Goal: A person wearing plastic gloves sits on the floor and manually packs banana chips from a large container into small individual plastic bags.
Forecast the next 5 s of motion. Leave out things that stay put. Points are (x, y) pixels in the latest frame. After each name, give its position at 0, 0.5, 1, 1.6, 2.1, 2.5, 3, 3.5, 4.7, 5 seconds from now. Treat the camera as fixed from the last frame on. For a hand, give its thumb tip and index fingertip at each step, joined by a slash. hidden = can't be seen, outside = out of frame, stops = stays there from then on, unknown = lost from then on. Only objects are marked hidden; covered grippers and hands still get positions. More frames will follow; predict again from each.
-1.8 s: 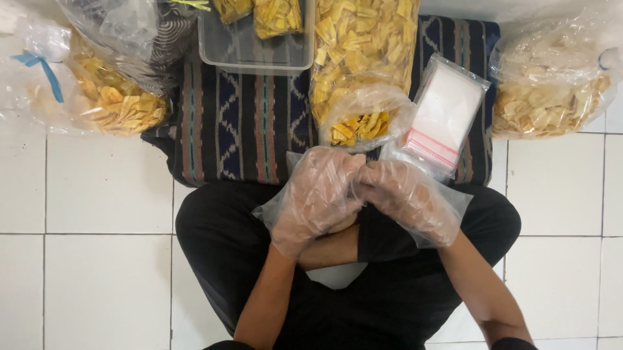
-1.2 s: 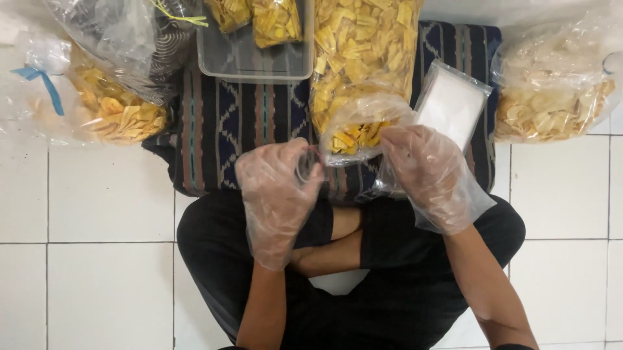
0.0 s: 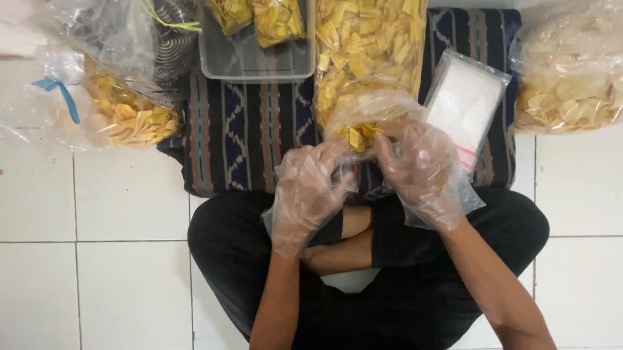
small clear zip bag: (343, 173) (357, 180) (363, 188) (361, 192) (357, 181) (344, 174) (344, 137) (357, 150) (347, 143) (352, 142)
pinch of banana chips: (374, 130) (375, 172) (368, 184) hidden hidden hidden hidden hidden hidden hidden
left hand: (352, 174)/(348, 145) (371, 177)/(360, 138) (384, 188)/(370, 149) (385, 182)/(372, 153) (371, 182)/(360, 144) (357, 163)/(341, 131) (360, 139)/(347, 114) (363, 164)/(361, 138) (359, 149)/(352, 122) (376, 161)/(350, 112)
right hand: (371, 136)/(382, 139) (384, 167)/(392, 167) (381, 183)/(378, 176) (383, 184)/(384, 181) (378, 197)/(365, 180) (363, 187)/(356, 169) (388, 134)/(394, 117) (368, 133)/(376, 117) (365, 113)/(371, 110) (368, 117)/(371, 109)

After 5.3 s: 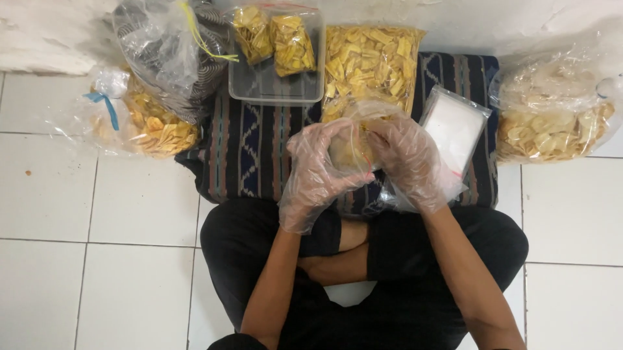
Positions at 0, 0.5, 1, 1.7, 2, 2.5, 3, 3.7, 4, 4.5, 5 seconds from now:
small clear zip bag: (349, 150) (343, 148) (343, 147) (349, 148) (352, 148) (357, 152) (357, 156) (363, 165) (364, 168) (358, 163) (359, 160)
left hand: (377, 185)/(348, 126) (368, 160)/(345, 129) (370, 159)/(344, 121) (367, 163)/(353, 119) (368, 161)/(357, 121) (365, 151)/(362, 125) (372, 152)/(366, 131) (381, 184)/(375, 135) (374, 188)/(373, 135) (370, 169)/(363, 144) (369, 158)/(359, 145)
right hand: (369, 133)/(373, 129) (362, 137)/(372, 135) (365, 141)/(366, 137) (368, 135)/(375, 137) (378, 147)/(385, 143) (365, 157)/(368, 149) (371, 150)/(376, 145) (374, 147)/(377, 151) (371, 148)/(374, 156) (355, 158)/(364, 154) (362, 153)/(366, 150)

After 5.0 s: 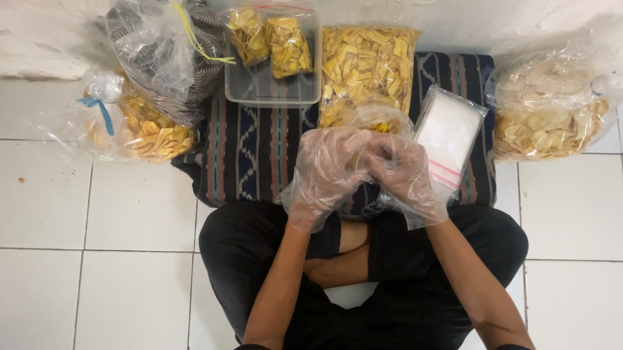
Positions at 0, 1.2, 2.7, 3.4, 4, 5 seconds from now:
small clear zip bag: (358, 159) (358, 154) (320, 145) (352, 155) stops
pinch of banana chips: hidden hidden hidden (383, 156) (366, 156) (359, 163)
left hand: (369, 157)/(358, 145) (384, 167)/(362, 130) (345, 146)/(320, 119) (375, 156)/(358, 130) (374, 161)/(360, 133) (375, 161)/(360, 131)
right hand: (361, 153)/(365, 149) (374, 153)/(381, 151) (367, 143)/(371, 138) (379, 151)/(380, 146) (368, 160)/(372, 149) (368, 166)/(365, 154)

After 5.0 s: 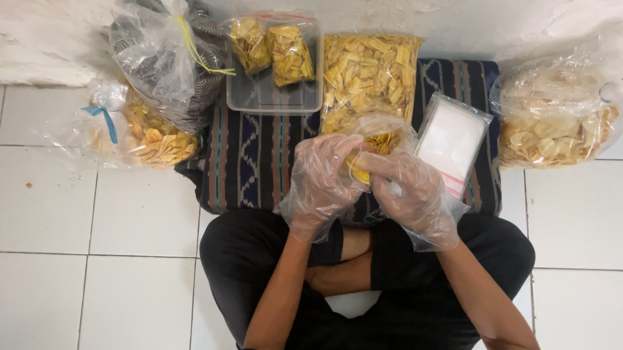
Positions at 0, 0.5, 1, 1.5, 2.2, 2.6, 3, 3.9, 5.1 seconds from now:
left hand: (376, 172)/(361, 142) (377, 175)/(361, 143) (375, 173)/(365, 146) (369, 171)/(365, 149) (372, 184)/(364, 150) (347, 185)/(355, 146) (352, 184)/(354, 150) (355, 171)/(353, 147) (354, 168)/(341, 125)
right hand: (369, 176)/(366, 164) (362, 175)/(375, 163) (373, 172)/(379, 168) (369, 173)/(372, 164) (388, 167)/(379, 158) (392, 171)/(396, 175) (374, 180)/(368, 180) (370, 183)/(350, 170) (357, 159)/(385, 133)

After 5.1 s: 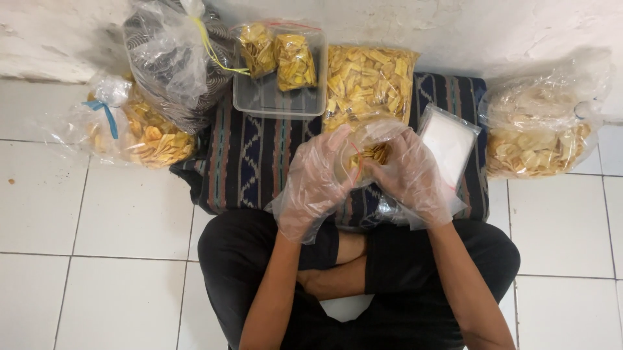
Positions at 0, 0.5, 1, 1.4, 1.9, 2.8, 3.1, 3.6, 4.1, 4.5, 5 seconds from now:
small clear zip bag: (350, 161) (348, 164) (354, 168) (347, 164) (348, 164) (352, 166) (353, 166) (357, 170) stops
pinch of banana chips: hidden hidden hidden hidden hidden hidden (410, 150) (380, 174) (372, 174) (380, 178) (361, 171)
left hand: (356, 168)/(347, 126) (364, 171)/(349, 130) (364, 171)/(353, 135) (357, 168)/(343, 129) (359, 167)/(345, 130) (372, 175)/(354, 134) (370, 171)/(355, 136) (373, 172)/(363, 139) stops
right hand: (358, 162)/(384, 137) (368, 156)/(378, 148) (368, 147)/(376, 145) (373, 157)/(382, 156) (365, 157)/(374, 155) (381, 153)/(381, 149) (391, 152)/(401, 138) (382, 165)/(394, 159) (375, 165)/(377, 164) (370, 170)/(381, 171) (375, 167)/(363, 165)

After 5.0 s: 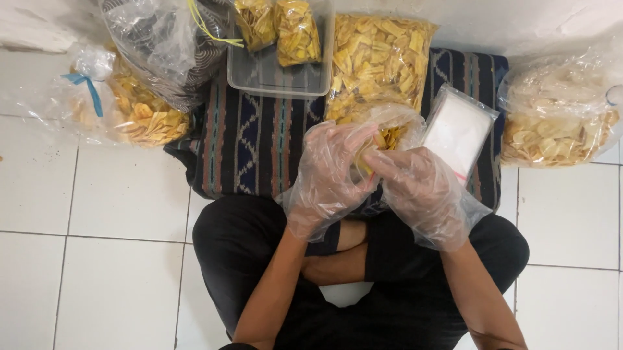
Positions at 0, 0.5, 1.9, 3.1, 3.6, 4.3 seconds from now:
small clear zip bag: (363, 161) (330, 141) (326, 145) (363, 157) stops
pinch of banana chips: hidden hidden hidden (390, 154) (372, 160) (359, 157)
left hand: (381, 162)/(373, 130) (348, 147)/(330, 102) (347, 142)/(335, 113) (383, 158)/(371, 130) (385, 162)/(371, 131) (382, 153)/(368, 130)
right hand: (384, 157)/(371, 154) (404, 154)/(389, 149) (359, 141)/(371, 136) (379, 155)/(402, 145) (383, 158)/(382, 153) (396, 157)/(389, 155)

